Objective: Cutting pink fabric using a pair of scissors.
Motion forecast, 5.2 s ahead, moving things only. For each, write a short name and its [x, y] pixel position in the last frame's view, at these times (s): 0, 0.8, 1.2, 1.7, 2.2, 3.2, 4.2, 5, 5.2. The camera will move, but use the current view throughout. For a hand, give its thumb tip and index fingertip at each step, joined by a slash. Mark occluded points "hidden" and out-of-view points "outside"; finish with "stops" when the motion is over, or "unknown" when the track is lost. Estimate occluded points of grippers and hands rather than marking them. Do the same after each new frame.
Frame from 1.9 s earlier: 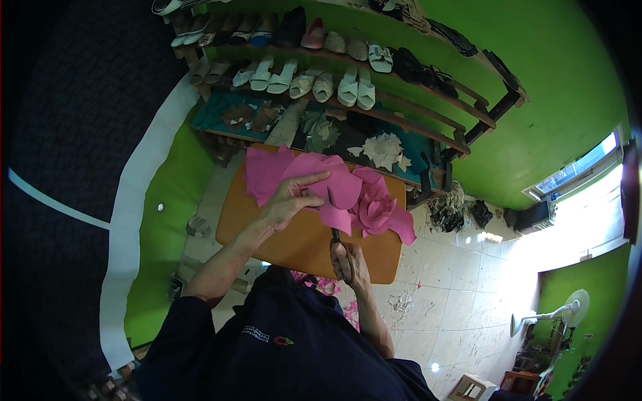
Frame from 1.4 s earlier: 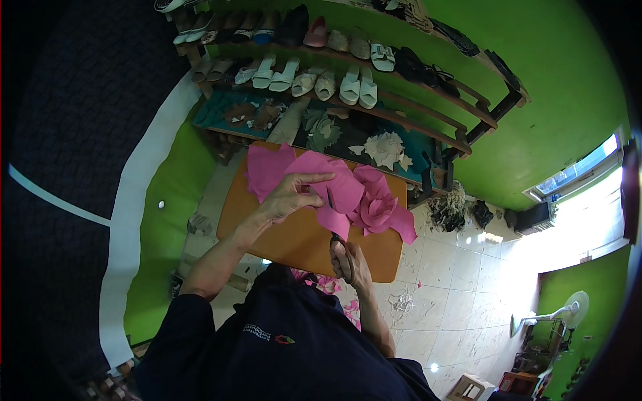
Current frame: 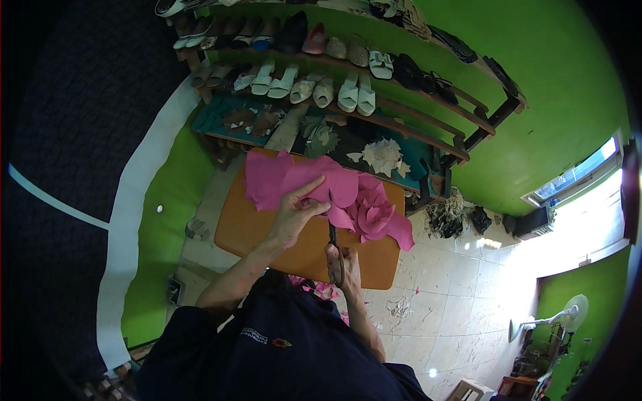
black scissors: [333, 237] [329, 246] [327, 244] [325, 244] [323, 246] [325, 242] [330, 240] [321, 280] [339, 274]
pink fabric piece: [319, 184] [306, 185] [307, 188] [305, 189] [307, 191] [306, 190] [313, 192] [293, 174] [298, 179]
left hand: [328, 209]/[324, 180] [308, 206]/[308, 183] [312, 211]/[308, 186] [310, 213]/[305, 186] [311, 216]/[307, 187] [316, 219]/[311, 190] [322, 221]/[317, 193] [290, 191]/[289, 161] [291, 197]/[294, 166]
right hand: [326, 245]/[336, 264] [322, 256]/[334, 271] [322, 252]/[328, 267] [316, 254]/[325, 269] [318, 254]/[321, 269] [315, 251]/[324, 268] [321, 245]/[325, 263] [322, 292]/[328, 294] [340, 291]/[328, 295]

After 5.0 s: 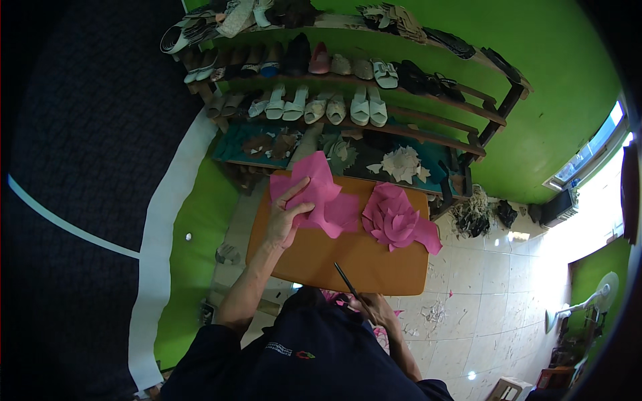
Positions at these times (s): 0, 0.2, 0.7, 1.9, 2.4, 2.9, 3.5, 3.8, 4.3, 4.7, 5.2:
black scissors: [352, 290] [368, 281] [355, 242] [360, 246] [350, 247] [348, 248] [346, 244] [347, 244] [349, 243] [351, 242] [347, 252]
pink fabric piece: [314, 191] [319, 195] [338, 215] [344, 216] [347, 210] [339, 205] [333, 198] stops
left hand: [313, 208]/[309, 180] [315, 213]/[314, 184] [335, 242]/[337, 212] [328, 221]/[316, 174] [335, 235]/[335, 219] [330, 211]/[328, 202] [333, 213]/[326, 195] [334, 214]/[328, 196] [339, 218]/[332, 199] [340, 220]/[332, 201] [330, 207]/[328, 194]
right hand: [353, 301]/[360, 303] [371, 298]/[359, 303] [359, 254]/[342, 267] [364, 259]/[354, 278] [348, 260]/[348, 279] [354, 256]/[347, 279] [336, 258]/[346, 273] [335, 258]/[347, 272] [336, 256]/[348, 276] [336, 256]/[352, 275] [348, 265]/[345, 279]

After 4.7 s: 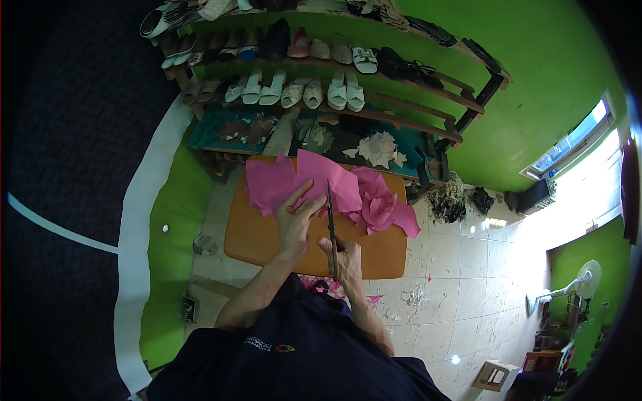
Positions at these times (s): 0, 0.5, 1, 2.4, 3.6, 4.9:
pink fabric piece: [323, 179] [318, 181] [324, 192] [329, 194] [318, 193] [320, 195]
left hand: [321, 202]/[313, 183] [311, 188]/[308, 175] [317, 198]/[318, 178] [329, 198]/[325, 176] [324, 201]/[324, 178] [325, 209]/[333, 184]
right hand: [318, 238]/[334, 258] [330, 247]/[327, 263] [329, 240]/[333, 255] [325, 233]/[337, 252] [336, 231]/[337, 250] [331, 242]/[345, 261]

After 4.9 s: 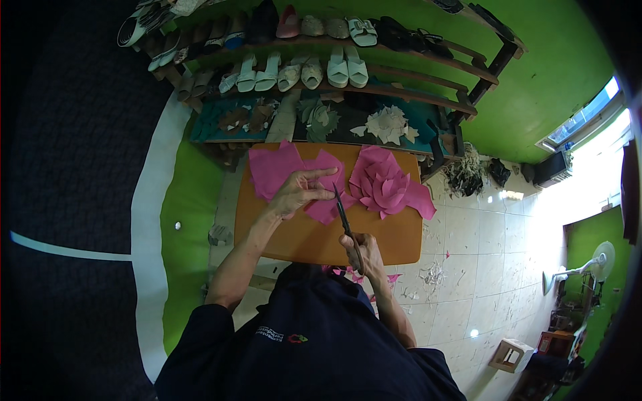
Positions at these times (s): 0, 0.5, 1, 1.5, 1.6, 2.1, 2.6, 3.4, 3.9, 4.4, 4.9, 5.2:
black scissors: [345, 224] [345, 221] [348, 219] [357, 213] [356, 213] [352, 207] [352, 206] [351, 209] [348, 210] stops
left hand: [329, 202]/[337, 173] [332, 205]/[339, 175] [337, 199]/[339, 171] [335, 187]/[333, 169] [333, 187]/[331, 170] [343, 194]/[339, 178] [342, 191]/[338, 176] [334, 190]/[329, 170] [333, 191]/[329, 171] [337, 195]/[334, 179] [335, 192]/[331, 175] [331, 189]/[327, 170]
right hand: [338, 237]/[355, 254] [343, 232]/[350, 247] [344, 230]/[355, 246] [352, 227]/[355, 244] [352, 225]/[354, 242] [344, 216]/[346, 231] [344, 213]/[349, 233] [344, 216]/[355, 240] [340, 221]/[353, 244] stops

